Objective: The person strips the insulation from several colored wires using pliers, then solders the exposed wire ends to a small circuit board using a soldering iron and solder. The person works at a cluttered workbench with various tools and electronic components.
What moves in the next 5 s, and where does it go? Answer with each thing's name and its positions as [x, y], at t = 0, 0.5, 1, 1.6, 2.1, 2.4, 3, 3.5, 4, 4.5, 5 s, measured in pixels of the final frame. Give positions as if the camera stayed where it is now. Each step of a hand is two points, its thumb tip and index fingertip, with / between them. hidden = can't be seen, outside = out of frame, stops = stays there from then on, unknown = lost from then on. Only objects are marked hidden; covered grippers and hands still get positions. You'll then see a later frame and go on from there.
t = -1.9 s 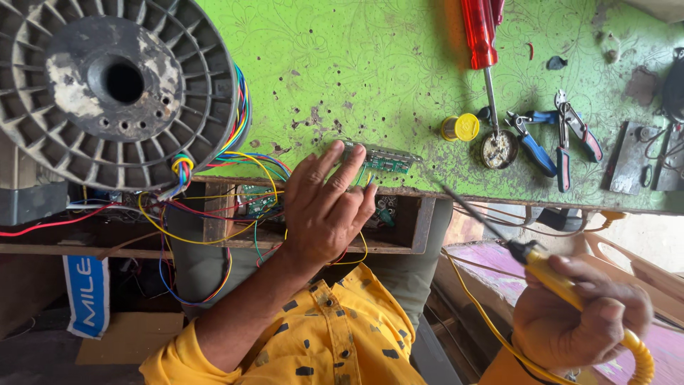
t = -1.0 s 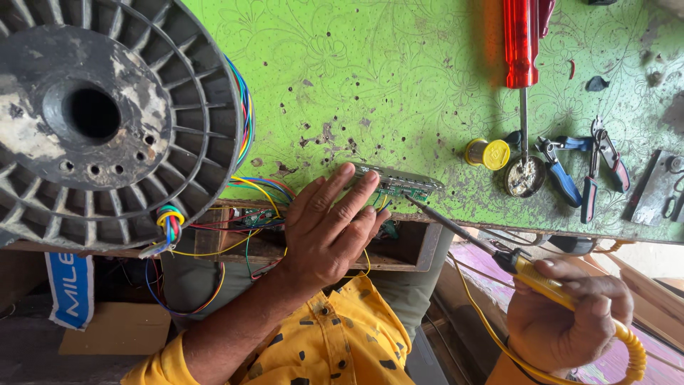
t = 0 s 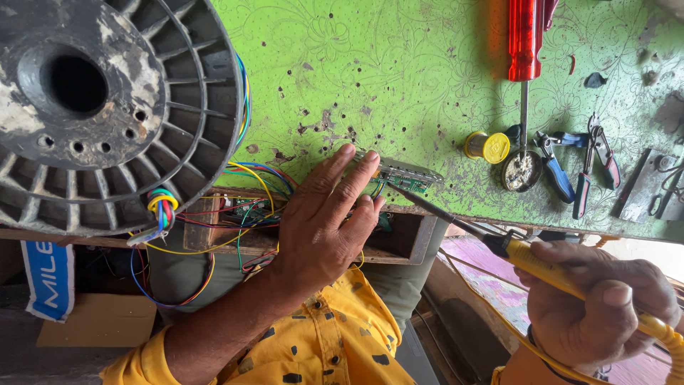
yellow soldering iron: [517, 251] [513, 251] [513, 250] [515, 251] [513, 251] [511, 251] [552, 202] [513, 155] outside [626, 293] [547, 253]
right hand: [626, 291]/[589, 288] [613, 293]/[584, 282] [614, 285]/[587, 284] [617, 289]/[586, 281] [611, 284]/[581, 283] [607, 288]/[582, 282] [467, 255]/[480, 245] [407, 197]/[426, 175] outside [680, 344]/[649, 326] [599, 297]/[589, 276]

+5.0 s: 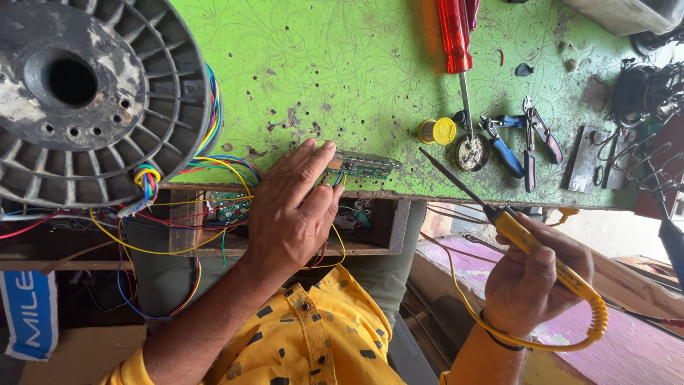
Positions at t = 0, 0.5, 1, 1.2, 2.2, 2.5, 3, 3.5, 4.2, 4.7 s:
yellow soldering iron: [507, 225] [494, 219] [484, 219] [433, 233] [336, 194] [327, 193] [318, 192] [294, 199] [546, 282] outside
small green circuit board with wires: [362, 165] [362, 165] [362, 165] [362, 165] [362, 165] [362, 165] [362, 165] [362, 165] [362, 165] [358, 148]
left hand: [341, 190]/[323, 193] [343, 191]/[327, 192] [346, 192]/[330, 191] [348, 191]/[332, 193] [350, 192]/[341, 185] [351, 193]/[337, 191] [351, 194]/[336, 193] [351, 193]/[334, 196] [349, 195]/[331, 187] [328, 170]/[322, 136]
right hand: [554, 256]/[545, 240] [551, 250]/[545, 235] [582, 253]/[570, 239] [577, 252]/[589, 254] [568, 221]/[574, 209] [568, 219]/[573, 208] [569, 222]/[575, 209] [592, 242]/[589, 229] outside/[675, 321] outside

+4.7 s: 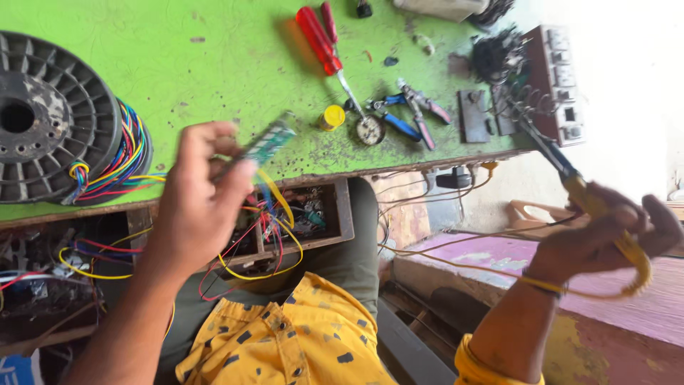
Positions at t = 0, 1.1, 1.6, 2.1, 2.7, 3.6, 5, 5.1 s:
yellow soldering iron: [582, 194] [638, 261] [612, 149] [556, 116] stops
small green circuit board with wires: [267, 143] [237, 186] [227, 182] [278, 177] [277, 211] [243, 168] [229, 123] [220, 105]
left hand: [251, 169]/[241, 145] [248, 213]/[244, 196] [243, 207]/[239, 189] [289, 211]/[286, 184] [294, 235]/[286, 224] [269, 190]/[259, 178] [265, 139]/[249, 120] [262, 118]/[245, 107]
right hand: [637, 213]/[647, 197] [667, 275]/[649, 271] [642, 145]/[651, 144] unknown

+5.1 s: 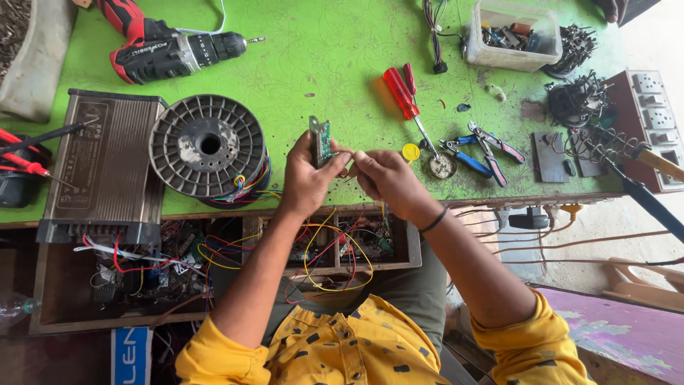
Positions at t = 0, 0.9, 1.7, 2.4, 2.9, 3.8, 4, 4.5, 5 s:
small green circuit board with wires: [321, 142] [320, 151] [324, 148] [336, 158] [335, 154] [337, 142] [337, 146] stops
left hand: [351, 153]/[338, 144] [353, 155]/[339, 144] [357, 159]/[342, 146] [365, 164]/[349, 153] [363, 165]/[351, 153] [368, 157]/[354, 141] [367, 158]/[354, 144] [368, 164]/[360, 152] [368, 161]/[360, 147]
right hand: [359, 158]/[359, 172] [364, 157]/[363, 173] [363, 168]/[361, 176] [365, 177]/[361, 176] [366, 165]/[371, 178] [366, 163]/[373, 160] [368, 160]/[363, 169] [371, 168]/[373, 179] [368, 169]/[373, 174]

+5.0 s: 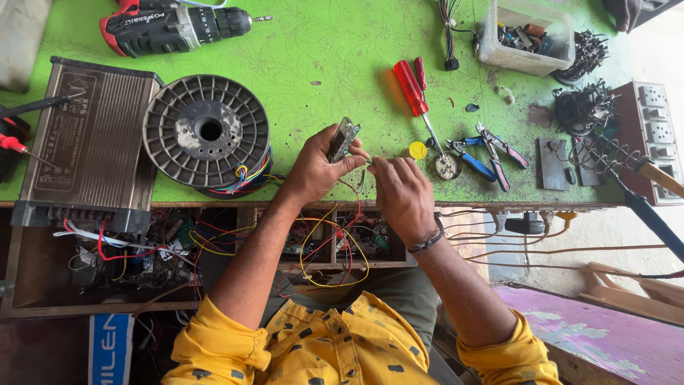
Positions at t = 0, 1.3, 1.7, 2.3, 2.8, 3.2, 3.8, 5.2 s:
small green circuit board with wires: [343, 140] [341, 140] [340, 139] [329, 123] [353, 154] [359, 160] [359, 160] [356, 167]
left hand: [372, 156]/[365, 141] [372, 155]/[365, 138] [374, 155]/[360, 141] [353, 122]/[352, 127] [379, 179]/[372, 165] [375, 176]/[365, 176] [380, 180]/[361, 175] [378, 178]/[360, 179]
right hand: [370, 165]/[375, 170] [372, 156]/[369, 170] [375, 155]/[369, 167] [416, 172]/[414, 175] [390, 167]/[393, 175] [381, 182]/[381, 167] [385, 186]/[385, 176] [382, 171]/[379, 182]

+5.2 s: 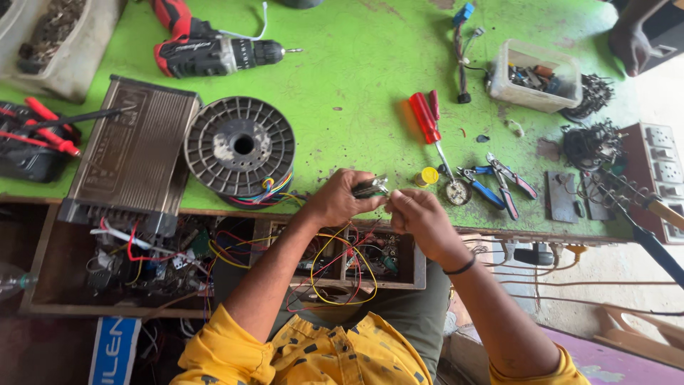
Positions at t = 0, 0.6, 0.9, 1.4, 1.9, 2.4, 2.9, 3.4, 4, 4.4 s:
small green circuit board with wires: [370, 188] [353, 149] [385, 151] [384, 138] [401, 169] [367, 157] [369, 134] stops
left hand: [390, 200]/[373, 199] [365, 147]/[367, 158] [396, 166]/[385, 171] [395, 154]/[386, 151] [413, 186]/[405, 166] [385, 167]/[360, 169] [351, 130]/[344, 113] [384, 201]/[392, 182] [404, 207]/[405, 208] [403, 183]/[406, 184]
right hand: [394, 193]/[391, 204] [439, 191]/[441, 183] [383, 216]/[424, 162] [446, 204]/[442, 192] [389, 211]/[384, 213] [395, 211]/[393, 205] [387, 198]/[404, 177] [420, 215]/[422, 203] [444, 204]/[459, 186] [492, 174]/[516, 156]

